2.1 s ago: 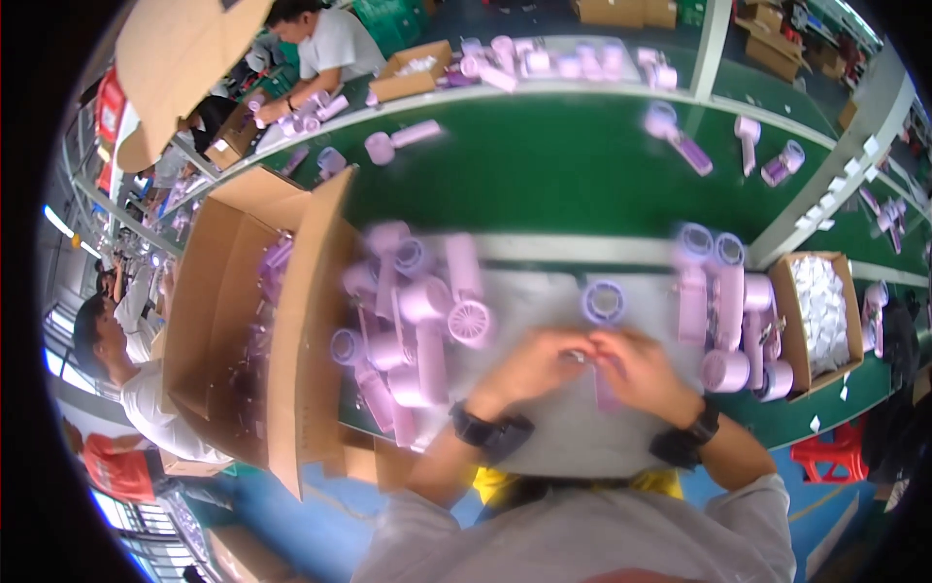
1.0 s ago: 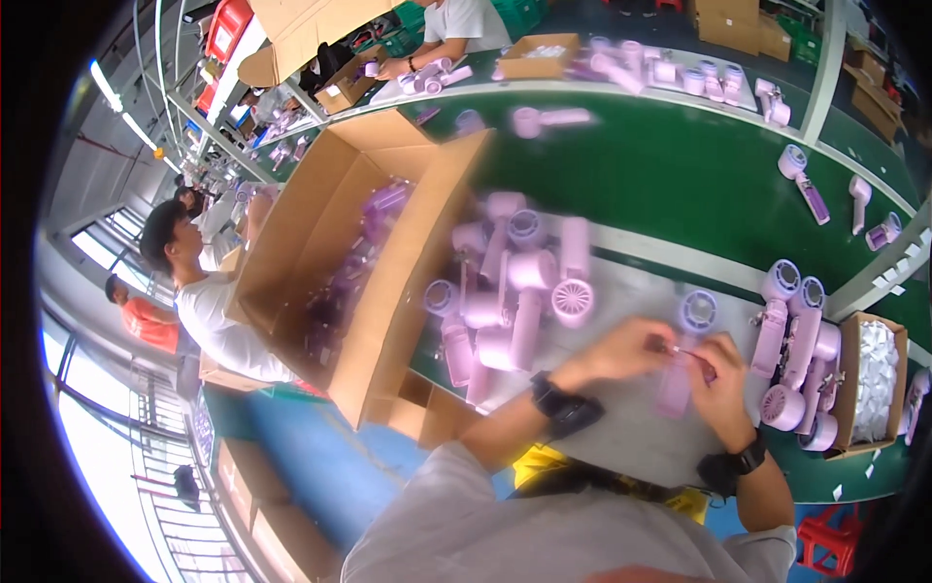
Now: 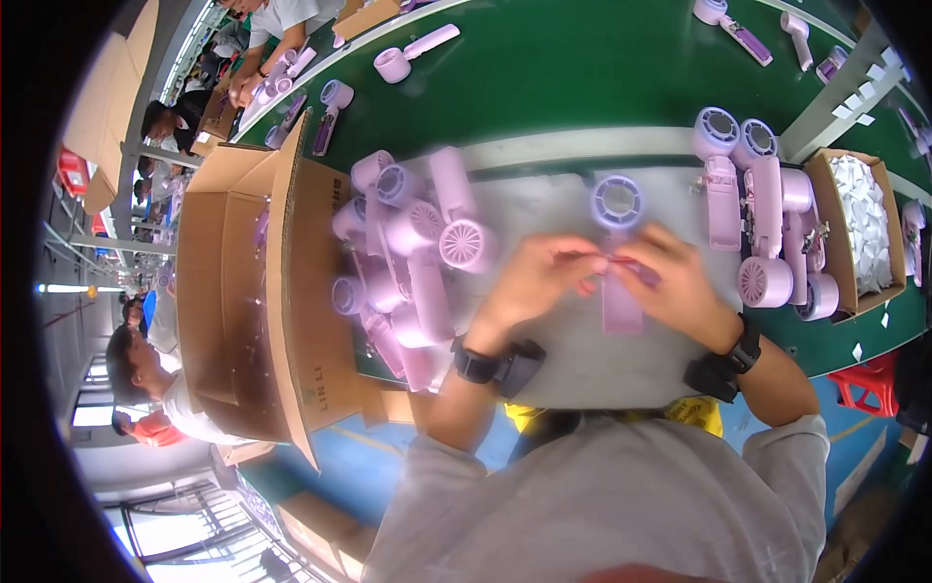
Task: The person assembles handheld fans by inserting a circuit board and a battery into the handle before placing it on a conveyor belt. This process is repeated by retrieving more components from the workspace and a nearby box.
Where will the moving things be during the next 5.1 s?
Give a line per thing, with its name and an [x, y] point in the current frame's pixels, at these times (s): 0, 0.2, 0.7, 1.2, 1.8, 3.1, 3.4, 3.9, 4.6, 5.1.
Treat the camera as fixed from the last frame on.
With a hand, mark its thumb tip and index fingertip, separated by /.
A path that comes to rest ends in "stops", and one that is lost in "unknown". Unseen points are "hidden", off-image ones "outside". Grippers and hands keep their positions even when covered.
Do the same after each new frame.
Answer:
left hand: [601, 266]/[601, 264] [602, 267]/[607, 262] [596, 278]/[608, 250] [591, 279]/[599, 252] [589, 277]/[593, 251] [588, 273]/[590, 249] [592, 270]/[591, 242] [592, 268]/[609, 235] [594, 263]/[607, 242] [601, 264]/[610, 244]
right hand: [617, 267]/[621, 259] [619, 270]/[619, 260] [614, 270]/[611, 260] [609, 279]/[607, 267] [614, 280]/[614, 273] [620, 273]/[614, 264] [621, 272]/[614, 266] [619, 266]/[618, 236] stops

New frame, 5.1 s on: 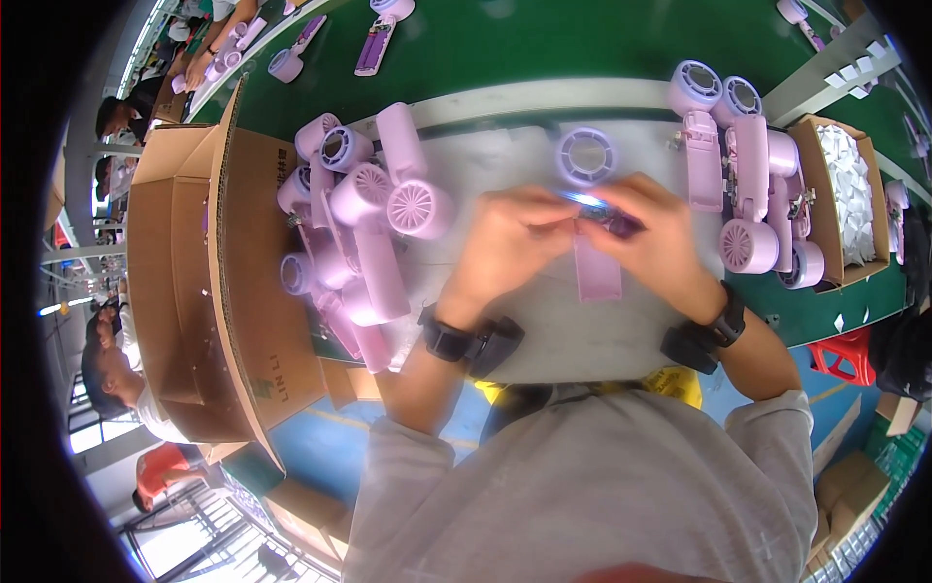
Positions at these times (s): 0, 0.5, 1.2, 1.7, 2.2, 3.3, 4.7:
pink handheld fan with blue ring: [591, 204] [595, 203] [597, 203] [599, 202] [597, 198] [597, 196] [611, 200]
purple battery pack with wires: [620, 224] [633, 229] [632, 230] [633, 222] [639, 251] [633, 250] [643, 249]
left hand: [569, 227]/[579, 206] [574, 241]/[585, 207] [577, 239]/[585, 206] [575, 221]/[607, 206] [580, 222]/[608, 201] [580, 226]/[606, 197] [594, 225]/[620, 198]
right hand: [590, 224]/[592, 193] [607, 228]/[606, 205] [608, 222]/[608, 203] [608, 221]/[615, 202] [645, 255]/[637, 207] [665, 260]/[665, 253] [838, 140]/[823, 103]

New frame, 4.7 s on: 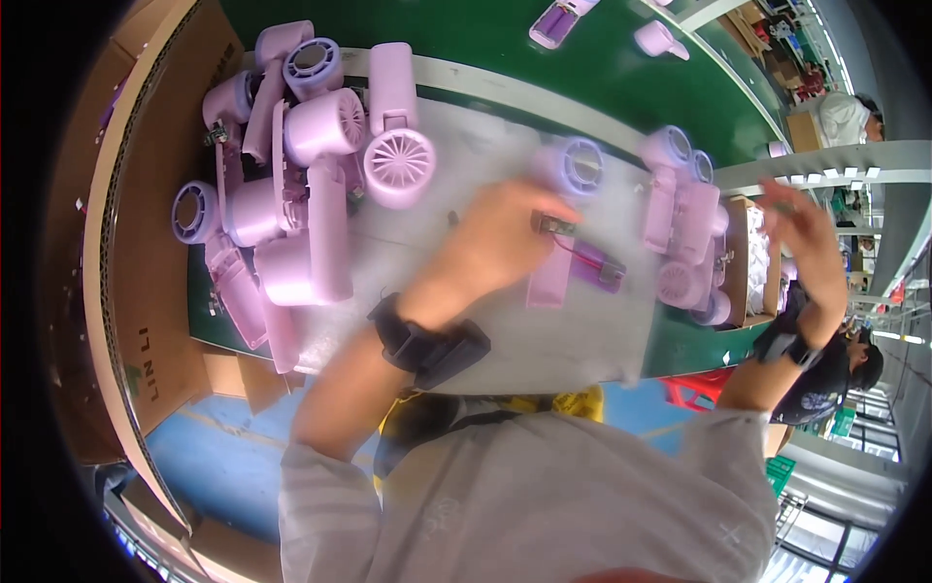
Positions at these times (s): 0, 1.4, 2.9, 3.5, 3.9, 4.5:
purple battery pack with wires: [594, 267] [594, 267] [568, 292] [561, 286] [557, 282] [556, 280]
left hand: [539, 236]/[570, 216] [553, 238]/[585, 221] [551, 244]/[569, 228] [551, 246]/[579, 227] [560, 267]/[584, 233] [557, 275]/[578, 226]
right hand: [770, 213]/[763, 183] [608, 213]/[585, 160] [567, 338]/[576, 257] [561, 322]/[574, 274] [554, 317]/[574, 251] [556, 317]/[564, 256]

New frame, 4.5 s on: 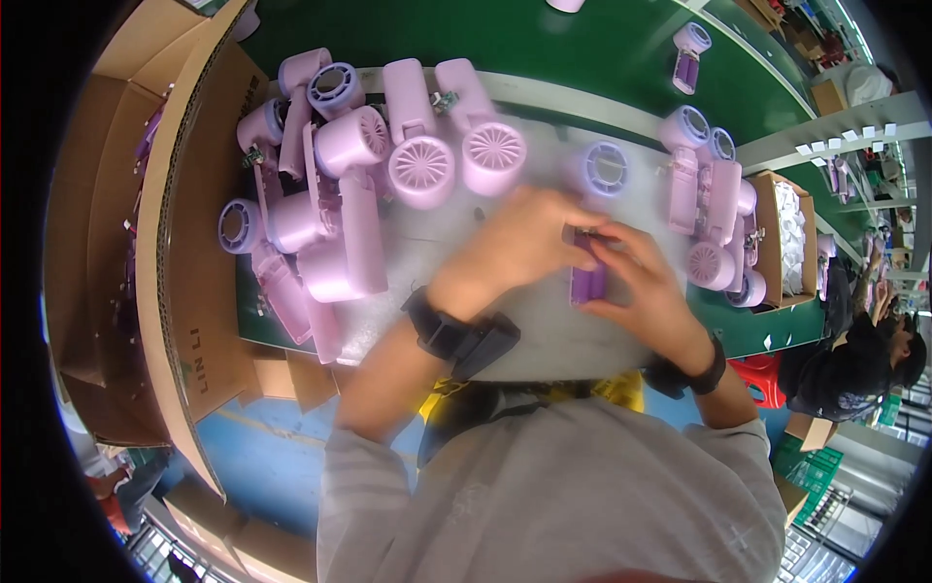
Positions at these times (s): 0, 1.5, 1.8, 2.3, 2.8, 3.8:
pink handheld fan with blue ring: [596, 213] [646, 43] stops
purple battery pack with wires: [588, 270] [647, 63] stops
pink handheld fan with blue ring: [482, 128] [676, 172] [608, 214] [621, 208] [631, 227] [696, 158]
left hand: [588, 264]/[605, 215] [617, 211]/[601, 205] [601, 231]/[594, 207] [577, 222]/[588, 206] [631, 216]/[640, 210] [696, 175]/[697, 169]
right hand: [590, 306]/[593, 245] [696, 108]/[679, 93] [608, 133]/[611, 141] [597, 553]/[573, 577] [307, 264]/[230, 219] [248, 270]/[224, 267]

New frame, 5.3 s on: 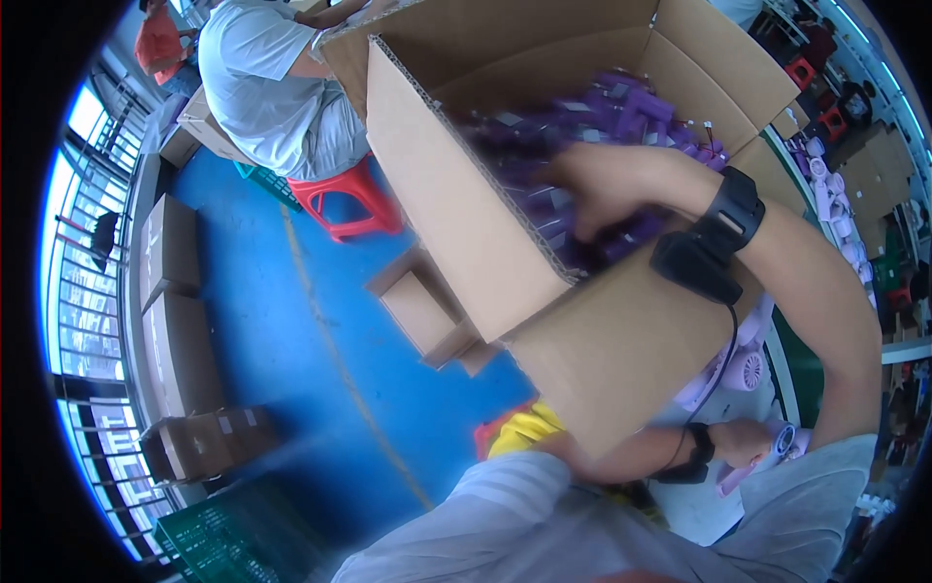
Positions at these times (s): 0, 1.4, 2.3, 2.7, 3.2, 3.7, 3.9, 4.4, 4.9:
pink handheld fan with blue ring: [765, 455] [707, 462] [695, 455] [688, 454] [698, 452] [707, 452] [710, 451] [711, 443] [714, 440]
bunch of purple battery packs: [612, 219] [792, 379] [734, 380] [746, 376] stops
purple battery pack with wires: hidden hidden hidden hidden [713, 374] [792, 422] [758, 475] [704, 461] [695, 476]
left hand: [746, 464]/[749, 464] [704, 461]/[713, 453] [692, 451]/[708, 445] [686, 445]/[705, 437] [689, 451]/[707, 440] [686, 457]/[701, 447] [684, 461]/[701, 448] [684, 453]/[698, 441] [686, 452]/[701, 440]
right hand: [590, 236]/[533, 181] [760, 371]/[773, 337] [702, 373]/[731, 335] [720, 357]/[729, 341] [719, 390]/[724, 369] [766, 439]/[772, 424] [742, 466]/[744, 456] [699, 456]/[715, 452] [693, 457]/[707, 461]

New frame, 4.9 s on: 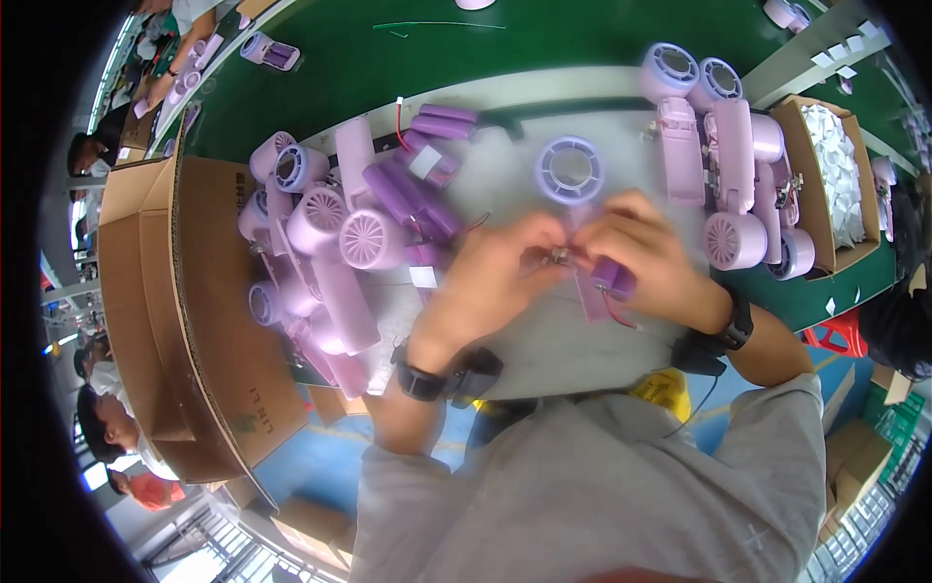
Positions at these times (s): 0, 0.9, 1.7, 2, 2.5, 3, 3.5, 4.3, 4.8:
pink handheld fan with blue ring: [580, 219] [582, 220] [579, 223] [575, 234] [581, 233] [613, 225] [621, 228] [592, 230] [591, 228]
purple battery pack with wires: [613, 274] [608, 281] [642, 232] [633, 245] [634, 253] [661, 259] [671, 253] [632, 266] [631, 264]
left hand: [564, 271]/[560, 243] [550, 263]/[573, 253] [553, 267]/[569, 247] [573, 286]/[566, 257] [576, 260]/[573, 245] [607, 254]/[606, 238] [612, 252]/[616, 237] [567, 266]/[588, 235] [568, 262]/[577, 227]
right hand: [588, 258]/[595, 251] [596, 270]/[593, 258] [629, 233]/[609, 200] [615, 245]/[601, 227] [597, 268]/[616, 264] [618, 258]/[626, 255] [628, 246]/[629, 239] [595, 265]/[591, 253] [595, 263]/[597, 254]

